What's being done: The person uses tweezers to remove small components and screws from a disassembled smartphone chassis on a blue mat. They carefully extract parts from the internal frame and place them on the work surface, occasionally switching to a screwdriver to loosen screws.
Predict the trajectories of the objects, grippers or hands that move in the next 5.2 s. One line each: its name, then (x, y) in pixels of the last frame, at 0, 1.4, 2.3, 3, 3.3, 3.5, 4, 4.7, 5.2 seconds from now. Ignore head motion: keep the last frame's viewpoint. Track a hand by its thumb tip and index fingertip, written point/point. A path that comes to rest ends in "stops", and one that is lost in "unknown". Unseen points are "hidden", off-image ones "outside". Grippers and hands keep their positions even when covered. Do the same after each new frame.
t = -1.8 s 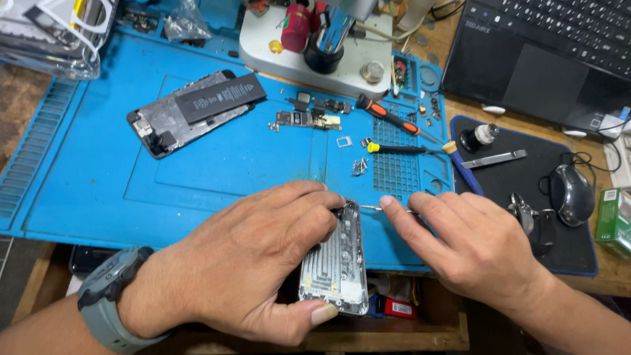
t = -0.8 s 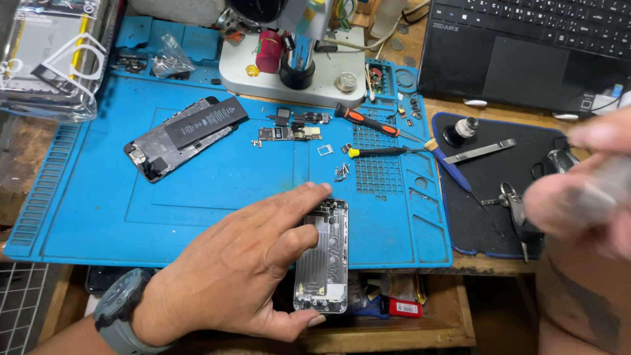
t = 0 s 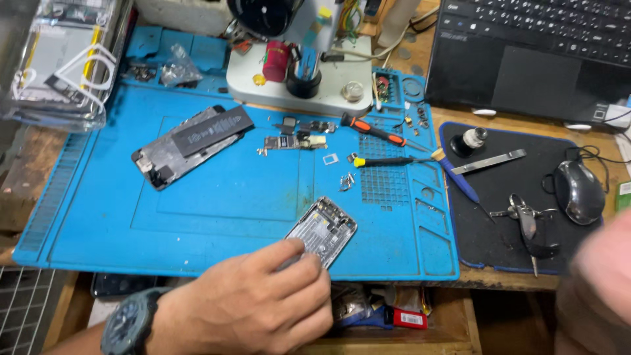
smartphone rear chassis: (315, 237) (302, 231) (308, 226) (310, 228) (312, 232) (310, 231) (305, 227) stops
curved metal tweezers: hidden (371, 188) (364, 190) (365, 192) (365, 196) (368, 193) (372, 192) (384, 189) (401, 183)
left hand: (307, 322)/(310, 299) (300, 262)/(283, 212) (316, 268)/(305, 205) (306, 258)/(318, 199) (304, 262)/(323, 202) (302, 260)/(319, 202) (304, 265)/(309, 230) (298, 271)/(317, 237) (298, 269)/(319, 234)
right hand: (519, 200)/(558, 177) (378, 195)/(384, 179) (366, 201)/(377, 184) (366, 201)/(377, 185) (368, 208)/(376, 189) (369, 203)/(377, 185) (378, 199)/(377, 184) (394, 196)/(367, 184) (386, 196)/(357, 198)

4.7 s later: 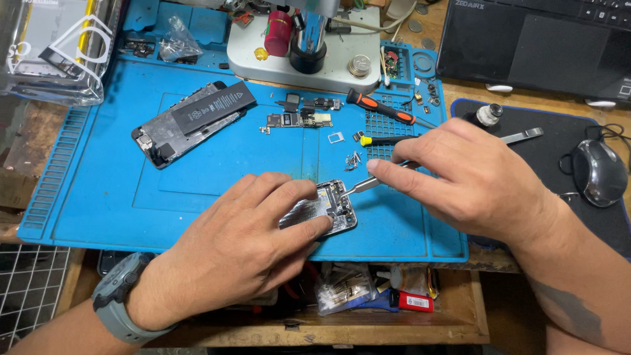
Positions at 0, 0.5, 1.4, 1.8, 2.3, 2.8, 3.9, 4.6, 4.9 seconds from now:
curved metal tweezers: (394, 171) (412, 164) (411, 163) (402, 164) (398, 160) (408, 158) (405, 170) (485, 206) (505, 272)
left hand: (305, 254)/(325, 220) (305, 252)/(327, 216) (305, 253)/(327, 215) (304, 254)/(326, 217) (306, 251)/(326, 216) (309, 250)/(324, 215) (306, 252)/(321, 213) (307, 248)/(302, 198) (307, 245)/(309, 198)
right hand: (405, 178)/(377, 165) (396, 178)/(366, 180) (389, 177)/(365, 178) (394, 179)/(367, 176) (395, 179)/(364, 177) (408, 165)/(382, 167) (385, 186)/(376, 180) (498, 296)/(458, 195) (519, 291)/(483, 270)

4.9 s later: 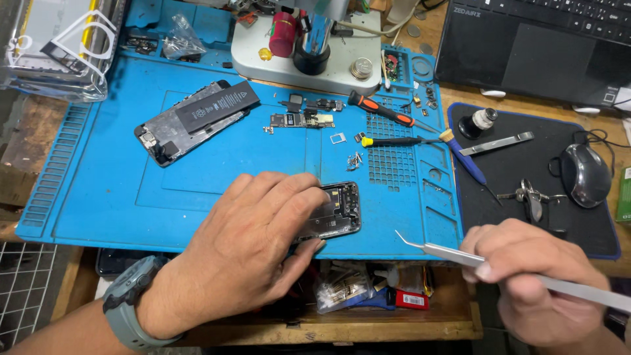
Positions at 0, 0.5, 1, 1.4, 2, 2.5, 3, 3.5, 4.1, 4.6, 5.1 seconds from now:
smartphone rear chassis: (320, 214) (319, 227) (316, 231) stops
curved metal tweezers: (513, 272) (450, 254) (434, 248) (425, 249) (434, 250) (425, 255) (422, 254) (431, 200) (424, 178) (425, 181) (428, 204)
left hand: (318, 244)/(322, 197) (321, 253)/(317, 199) (325, 256)/(317, 206) (323, 255)/(326, 205) (324, 257)/(324, 215) (324, 259)/(322, 214) (326, 258)/(322, 214) (325, 260)/(325, 214) (327, 258)/(327, 215) (326, 260)/(327, 213) (328, 261)/(335, 212)
right hand: (528, 291)/(490, 270) (421, 262)/(412, 234) (396, 250)/(396, 226) (391, 250)/(386, 231) (400, 250)/(396, 231) (393, 258)/(388, 235) (390, 257)/(385, 234) (403, 212)/(387, 210) (400, 183)/(382, 195) (406, 187)/(385, 197) (399, 210)/(387, 209)

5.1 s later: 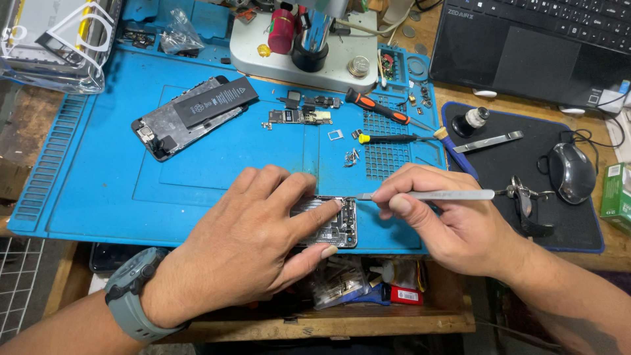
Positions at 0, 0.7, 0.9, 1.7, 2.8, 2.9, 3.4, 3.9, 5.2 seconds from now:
curved metal tweezers: (422, 196) (423, 201) (420, 178) (420, 188) (415, 181) (416, 185) (412, 178) (412, 184) (409, 185)
right hand: (394, 202)/(381, 202) (397, 209)/(386, 206) (400, 182)/(381, 192) (397, 192)/(380, 197) (402, 180)/(379, 191) (400, 187)/(377, 194) (400, 177)/(377, 188) (397, 187)/(377, 189) (394, 185)/(371, 191)

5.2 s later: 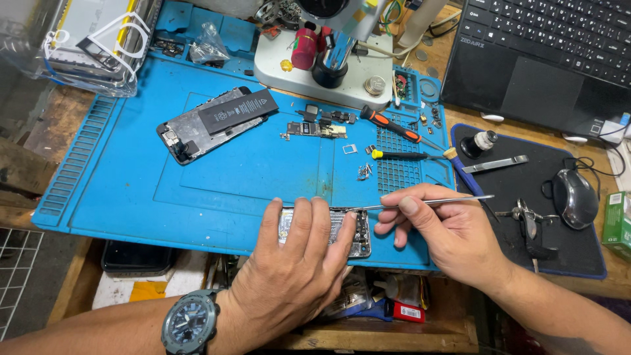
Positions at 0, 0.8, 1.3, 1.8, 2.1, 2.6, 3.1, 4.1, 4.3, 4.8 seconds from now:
smartphone rear chassis: (325, 232) (327, 232) (327, 234) (327, 236) (326, 236) (327, 237) (346, 234) (346, 237) stops
curved metal tweezers: (422, 202) (417, 199) (416, 197) (423, 207) (421, 208) (412, 198) (434, 201) (452, 298) (460, 288) (446, 286)
left hand: (344, 271)/(346, 211) (340, 267)/(345, 213) (340, 264)/(347, 214) (342, 272)/(345, 220) (340, 273)/(344, 219) (339, 275)/(349, 222) (338, 243)/(339, 203) (351, 274)/(347, 225) (348, 268)/(351, 227) (354, 273)/(352, 216)
right hand: (408, 202)/(384, 206) (402, 202)/(377, 201) (403, 201)/(378, 202) (408, 212)/(385, 208) (403, 215)/(381, 211) (401, 201)/(377, 203) (420, 206)/(393, 203) (428, 298)/(424, 279) (442, 292)/(432, 272) (420, 287)/(422, 265)

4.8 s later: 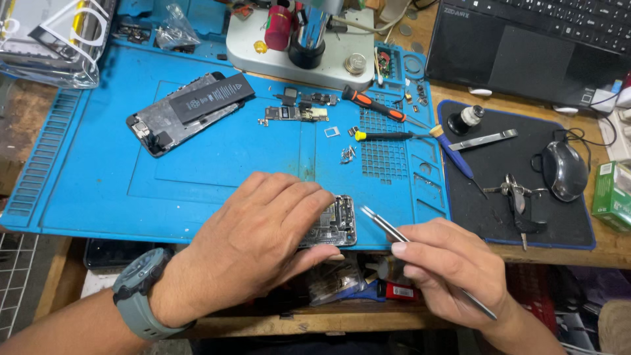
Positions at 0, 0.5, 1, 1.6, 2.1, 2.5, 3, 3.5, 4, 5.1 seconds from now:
smartphone rear chassis: (327, 221) (324, 221) (326, 220) (315, 222) (318, 222) (320, 221) (322, 222) (319, 221) (318, 220) (325, 219)
curved metal tweezers: (428, 262) (441, 214) (401, 215) (397, 215) (398, 220) (406, 215) (406, 214) (397, 216) (397, 215) (403, 200)
left hand: (334, 255)/(329, 196) (315, 219)/(318, 189) (314, 223)/(320, 200) (335, 255)/(319, 185) (333, 254)/(320, 186) (335, 252)/(320, 185) (335, 251)/(313, 202) (334, 250)/(317, 190) (334, 251)/(315, 189) (312, 227)/(320, 195)
right hand: (403, 265)/(404, 243) (451, 238)/(457, 214) (412, 225)/(403, 202) (400, 223)/(404, 208) (390, 231)/(395, 213) (391, 227)/(400, 214) (388, 227)/(398, 217) (387, 227)/(399, 210) (386, 227)/(397, 209) (390, 210)/(395, 194)

